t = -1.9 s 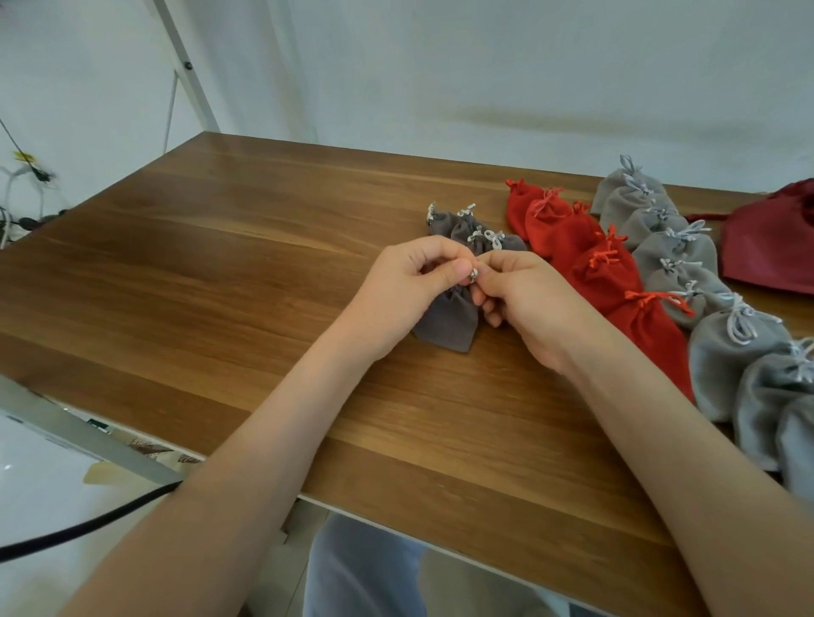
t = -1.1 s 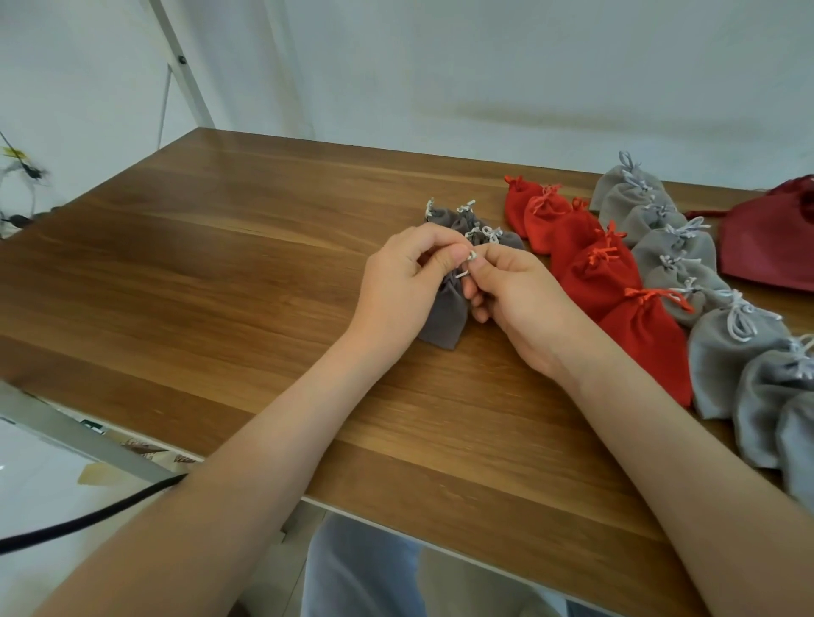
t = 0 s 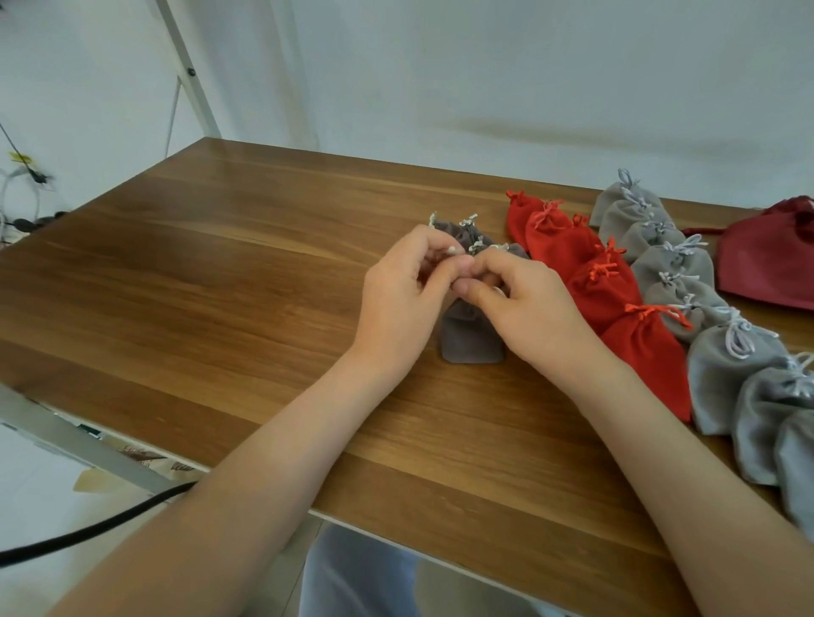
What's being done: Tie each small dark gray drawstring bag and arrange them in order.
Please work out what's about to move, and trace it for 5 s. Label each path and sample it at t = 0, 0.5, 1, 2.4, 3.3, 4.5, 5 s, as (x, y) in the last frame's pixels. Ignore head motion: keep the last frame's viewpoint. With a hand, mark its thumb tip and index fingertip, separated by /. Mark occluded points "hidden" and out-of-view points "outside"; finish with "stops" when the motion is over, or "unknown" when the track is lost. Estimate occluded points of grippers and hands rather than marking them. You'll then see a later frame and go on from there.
small dark gray drawstring bag: (469, 331) (460, 319) (459, 304) (471, 333) (453, 296) (465, 330) (466, 332)
left hand: (459, 258)/(462, 255) (455, 252)/(465, 257) (461, 245)/(455, 229) (483, 275)/(488, 286) (452, 241)/(478, 243) (453, 270)/(456, 295) (447, 277)/(456, 295)
right hand: (454, 281)/(453, 283) (465, 258)/(462, 264) (480, 241)/(475, 251) (480, 253)/(470, 262) (470, 265)/(455, 264) (479, 274)/(460, 273) (462, 289)/(458, 282)

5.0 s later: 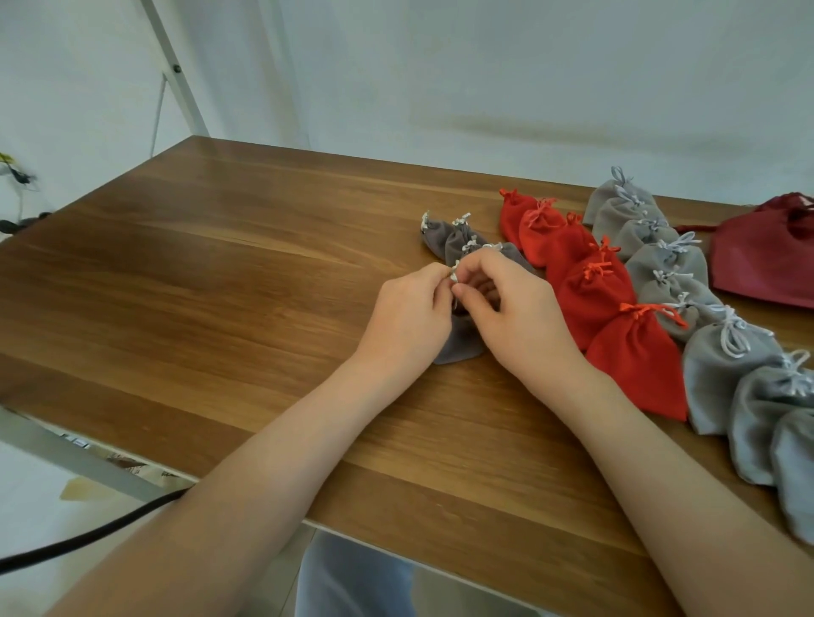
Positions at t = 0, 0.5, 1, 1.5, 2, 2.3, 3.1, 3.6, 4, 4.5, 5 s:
small dark gray drawstring bag: (460, 333) (466, 341) (454, 322) (458, 324) (477, 309) (487, 311) (471, 333) (459, 336) (456, 314) (463, 329) (462, 335)
left hand: (440, 277)/(450, 296) (458, 297)/(465, 311) (437, 259)/(437, 294) (446, 252)/(453, 265) (452, 268)/(481, 248) (458, 269)/(445, 277) (438, 257)/(443, 239) (460, 261)/(450, 253) (451, 253)/(465, 257) (468, 275)/(474, 276) (470, 287)/(470, 298)
right hand: (456, 289)/(452, 282) (468, 289)/(459, 275) (465, 278)/(458, 279) (451, 264)/(472, 234) (494, 257)/(491, 219) (523, 254)/(507, 207) (481, 271)/(452, 274) (448, 271)/(439, 275) (470, 251)/(466, 247) (471, 264)/(464, 262) (473, 273)/(467, 275)

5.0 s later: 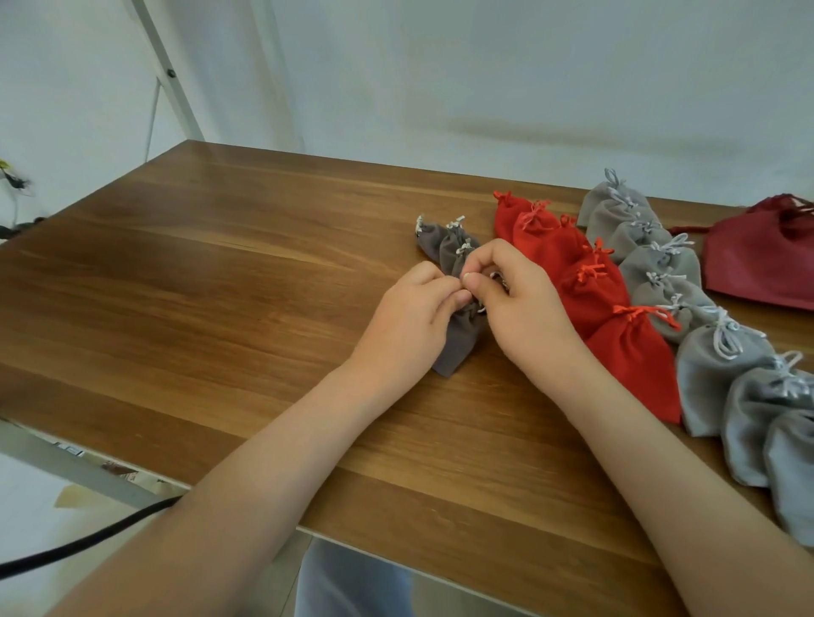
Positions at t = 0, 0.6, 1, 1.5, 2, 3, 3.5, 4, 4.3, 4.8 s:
small dark gray drawstring bag: (457, 338) (448, 316) (453, 313) (441, 316) (444, 340) (470, 330) (449, 324) (469, 351) (470, 368) (460, 365)
left hand: (463, 290)/(464, 301) (439, 258)/(456, 263) (448, 256)/(466, 251) (420, 241)/(441, 264) (445, 260)/(454, 294) (460, 278)/(477, 277) (434, 260)/(456, 275) (453, 291)/(451, 319) (467, 305)/(465, 328) (481, 301)/(499, 330)
right hand: (467, 277)/(460, 278) (447, 265)/(436, 249) (459, 275)/(453, 277) (448, 274)/(448, 272) (453, 267)/(435, 257) (476, 258)/(464, 261) (476, 284)/(475, 289) (463, 281)/(460, 290) (472, 289)/(473, 290) (476, 285)/(474, 294)

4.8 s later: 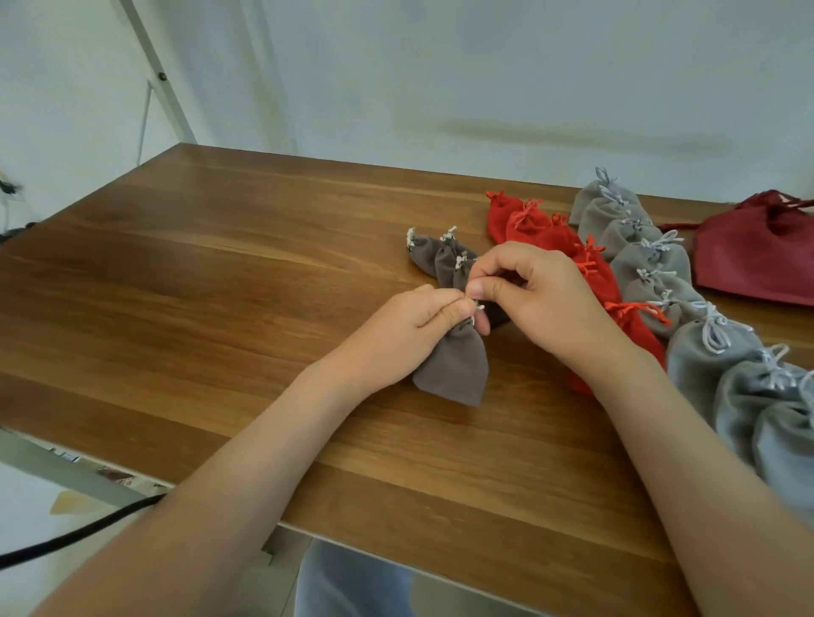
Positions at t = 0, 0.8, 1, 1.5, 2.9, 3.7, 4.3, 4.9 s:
small dark gray drawstring bag: (454, 364) (453, 334) (455, 339) (450, 345) (449, 327) (454, 310) (444, 307) (494, 323)
left hand: (474, 300)/(492, 329) (442, 268)/(464, 291) (449, 275)/(463, 302) (453, 285)/(458, 278) (444, 262)/(447, 270) (432, 259)/(454, 260) (420, 257)/(432, 264) (406, 251)/(400, 215)
right hand: (469, 284)/(467, 293) (467, 276)/(452, 269) (461, 280)/(455, 281) (462, 273)/(455, 277) (453, 279)/(451, 279) (451, 269)/(442, 264) (455, 272)/(452, 274) (503, 289)/(495, 273)

